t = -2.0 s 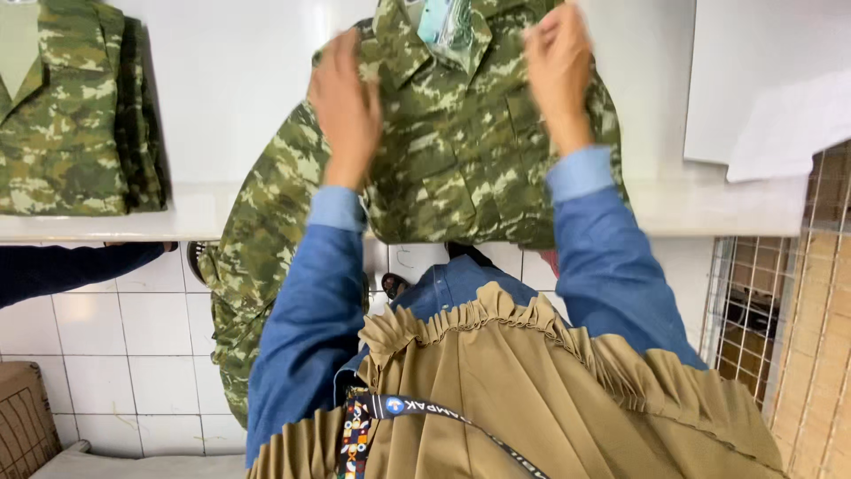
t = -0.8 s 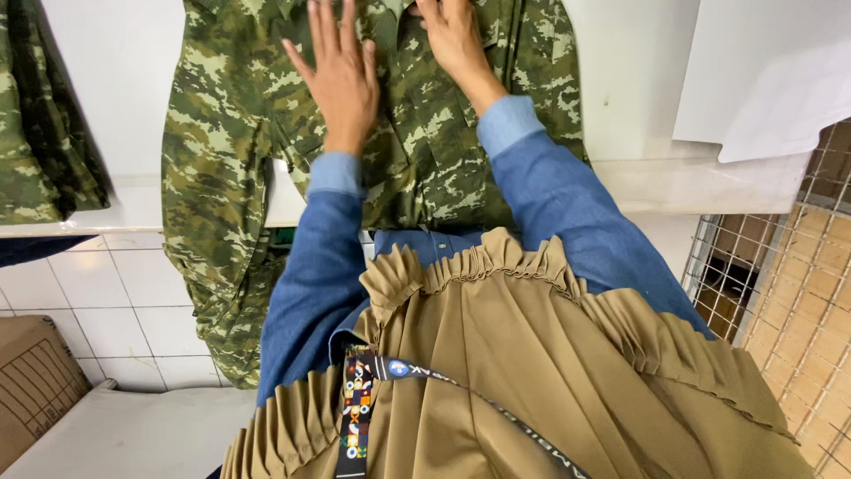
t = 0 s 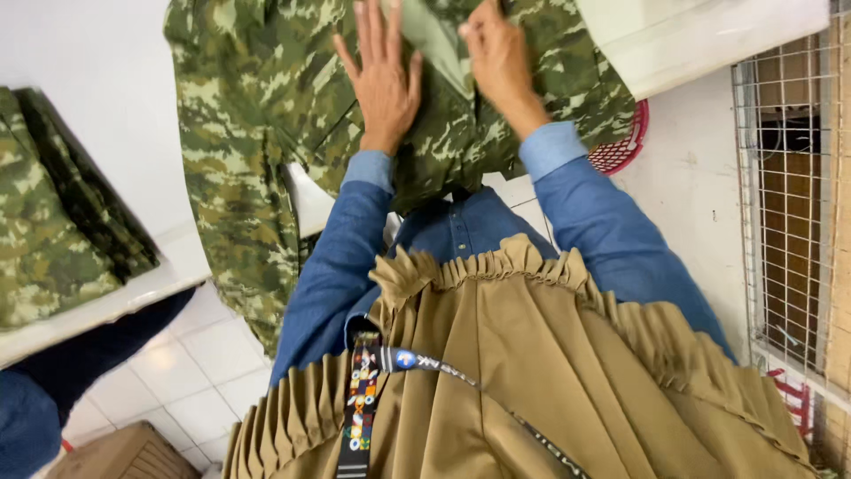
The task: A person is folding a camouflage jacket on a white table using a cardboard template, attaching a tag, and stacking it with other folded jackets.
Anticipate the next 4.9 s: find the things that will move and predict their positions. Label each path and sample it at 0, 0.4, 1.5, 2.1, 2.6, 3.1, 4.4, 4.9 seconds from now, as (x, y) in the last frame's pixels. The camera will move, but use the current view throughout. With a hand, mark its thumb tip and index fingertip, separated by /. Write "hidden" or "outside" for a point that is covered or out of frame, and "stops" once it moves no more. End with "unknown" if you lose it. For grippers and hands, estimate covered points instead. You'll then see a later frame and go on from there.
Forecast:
camouflage jacket: (419, 87) (432, 71) (431, 66) (437, 36) (448, 32) (453, 44) (446, 49) (448, 52)
left hand: (411, 38)/outside (441, 31)/(448, 29) (439, 28)/(448, 30) (434, 20)/(444, 20) (453, 26)/(442, 18) (460, 16)/(435, 22) stops
right hand: (466, 7)/(465, 16) (476, 111)/(486, 108) (577, 150)/(569, 123) (587, 122)/(583, 121) (629, 38)/(639, 34) (552, 60)/(555, 60) (550, 82)/(548, 75) (550, 77)/(545, 82)

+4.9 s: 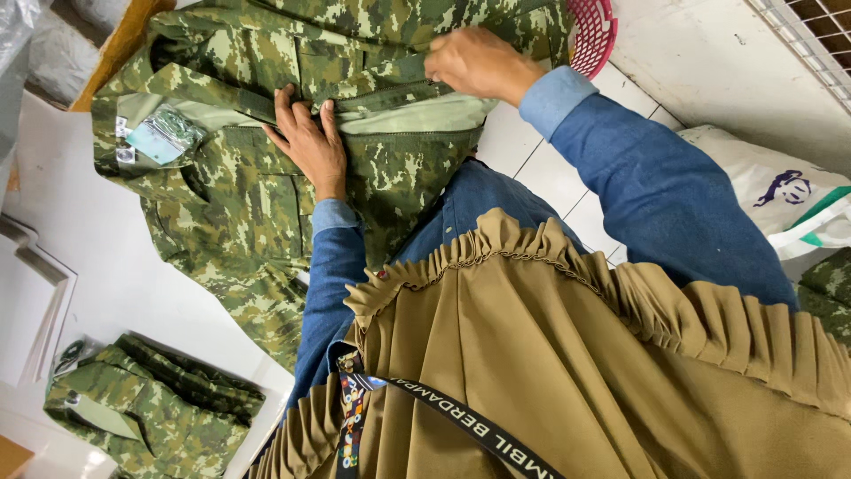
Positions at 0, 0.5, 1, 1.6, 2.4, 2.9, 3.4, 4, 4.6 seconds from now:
camouflage jacket: (339, 126) (339, 130) (349, 119) (359, 111) (348, 117) (343, 121) (344, 127) (334, 127) (328, 132)
left hand: (328, 98)/(315, 111) (322, 100)/(313, 113) (494, 57)/(497, 15) (504, 111)/(491, 101) (490, 139)/(491, 127) (491, 139)/(491, 127) (484, 138)/(501, 135) (467, 136)/(488, 136) (492, 153)/(480, 136)
right hand: (436, 78)/(434, 85) (524, 36)/(518, 43) (493, 139)/(491, 91) (492, 162)/(489, 160) (500, 151)/(498, 157) (500, 148)/(499, 156) (496, 147)/(494, 149) (492, 143)/(490, 148) (495, 144)/(488, 144)

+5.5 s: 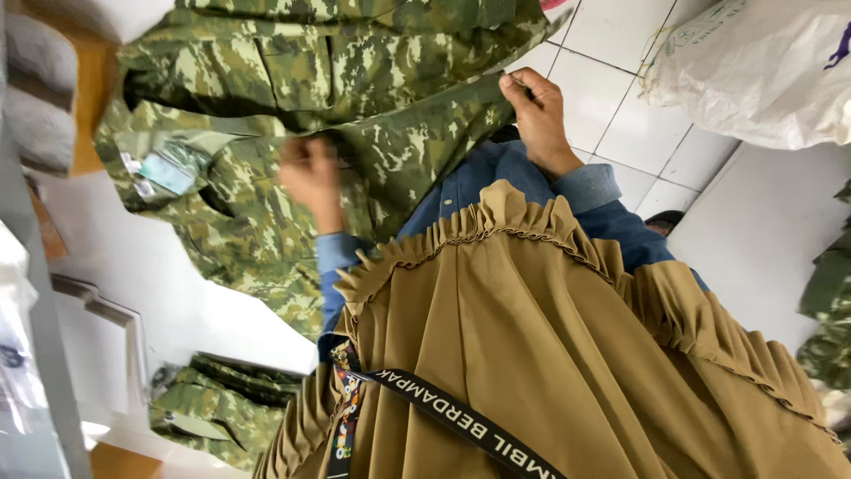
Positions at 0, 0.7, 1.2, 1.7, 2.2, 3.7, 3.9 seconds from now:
camouflage jacket: (326, 126) (335, 138) (336, 136) (321, 169) (316, 186) (213, 294) (260, 210)
left hand: (318, 145)/(321, 137) (219, 169)/(216, 185) (233, 161)/(237, 164) (238, 171)/(237, 171) (250, 203)/(230, 195) unknown
right hand: (504, 77)/(506, 94) (510, 73)/(513, 80) (504, 108)/(535, 97) (269, 183)/(251, 157) (281, 209)/(236, 186) (338, 279)/(339, 264) (351, 326)/(327, 331)

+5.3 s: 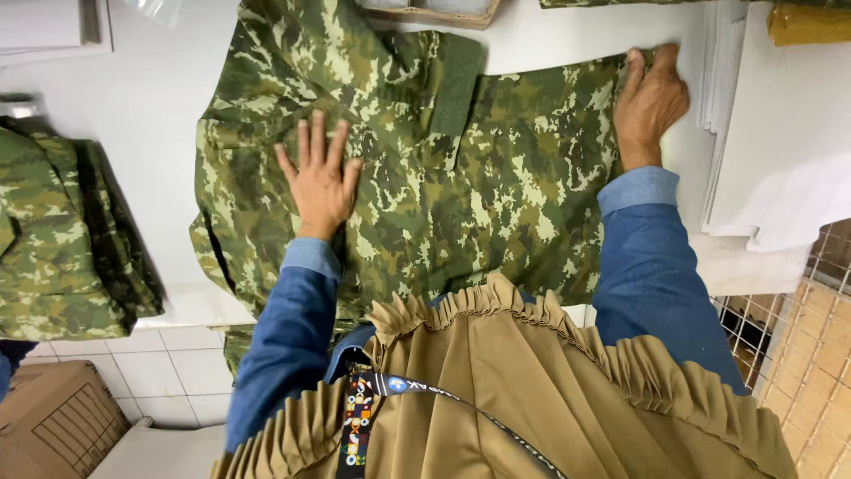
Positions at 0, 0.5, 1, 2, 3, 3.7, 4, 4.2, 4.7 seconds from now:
camouflage jacket: (419, 186) (420, 160) (412, 151) (439, 167) (395, 154) stops
white cardboard template: (785, 140) (785, 140) (785, 140) (785, 140) (785, 140) (779, 179) (771, 184) (747, 181) (539, 213)
left hand: (355, 153)/(339, 116) (399, 229)/(379, 192) (390, 215)/(375, 182) (231, 267)/(231, 274) (374, 216)/(353, 186) (429, 234)/(414, 204) (426, 250)/(408, 217) (424, 250)/(411, 219) (447, 270)/(443, 277)
right hand: (640, 41)/(658, 55) (562, 194)/(591, 155) (581, 235)/(614, 200) (629, 257)/(640, 265) (763, 157)/(816, 132) (833, 163)/outside (691, 172)/(784, 161) (697, 167)/(736, 154) (543, 238)/(603, 201)

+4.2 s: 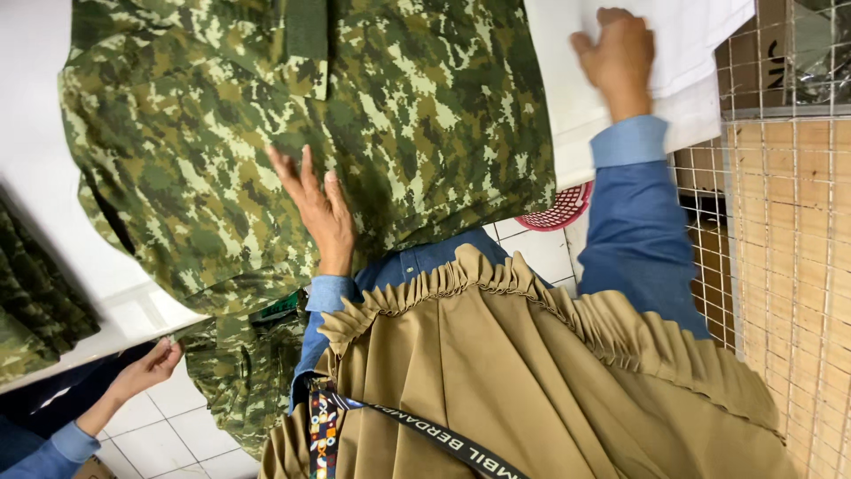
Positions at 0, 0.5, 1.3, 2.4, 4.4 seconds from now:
camouflage jacket: (319, 133) (319, 133) (319, 133) (319, 133) (371, 118)
white cardboard template: (625, 33) (408, 105) (248, 177) (218, 184) (212, 170)
left hand: (328, 175)/(306, 147) (351, 183)/(353, 195) (119, 286)/(99, 283) (193, 212)/(155, 195) (222, 189)/(172, 170)
right hand: (571, 30)/(602, 7) (418, 106)/(453, 44) (301, 139)/(298, 94) (309, 171)/(316, 122) outside

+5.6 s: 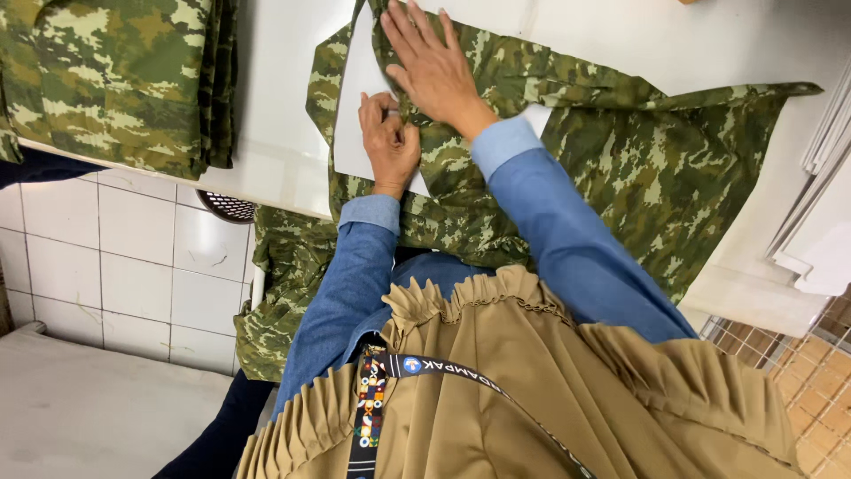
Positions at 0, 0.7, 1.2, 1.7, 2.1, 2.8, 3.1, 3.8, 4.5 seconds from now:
camouflage jacket: (539, 153) (547, 185) (546, 186) (548, 168) (541, 165) (531, 173) (520, 175) (538, 185) (518, 170)
white cardboard template: (432, 113) (416, 121) stops
left hand: (403, 130)/(399, 138) (534, 131)/(515, 81) (501, 126)/(508, 129) (481, 120)/(488, 120) (479, 118)/(486, 120) (450, 185)/(446, 131) (452, 188)/(451, 129) (432, 164)/(420, 167) (410, 149)/(402, 149)
right hand: (396, 70)/(386, 16) (601, 171)/(585, 163) (710, 216)/(711, 184) (527, 172)/(529, 133) (581, 162)/(586, 182) (539, 194)/(574, 153) (530, 292)/(540, 303) (664, 169)/(668, 147) (524, 124)/(544, 86)

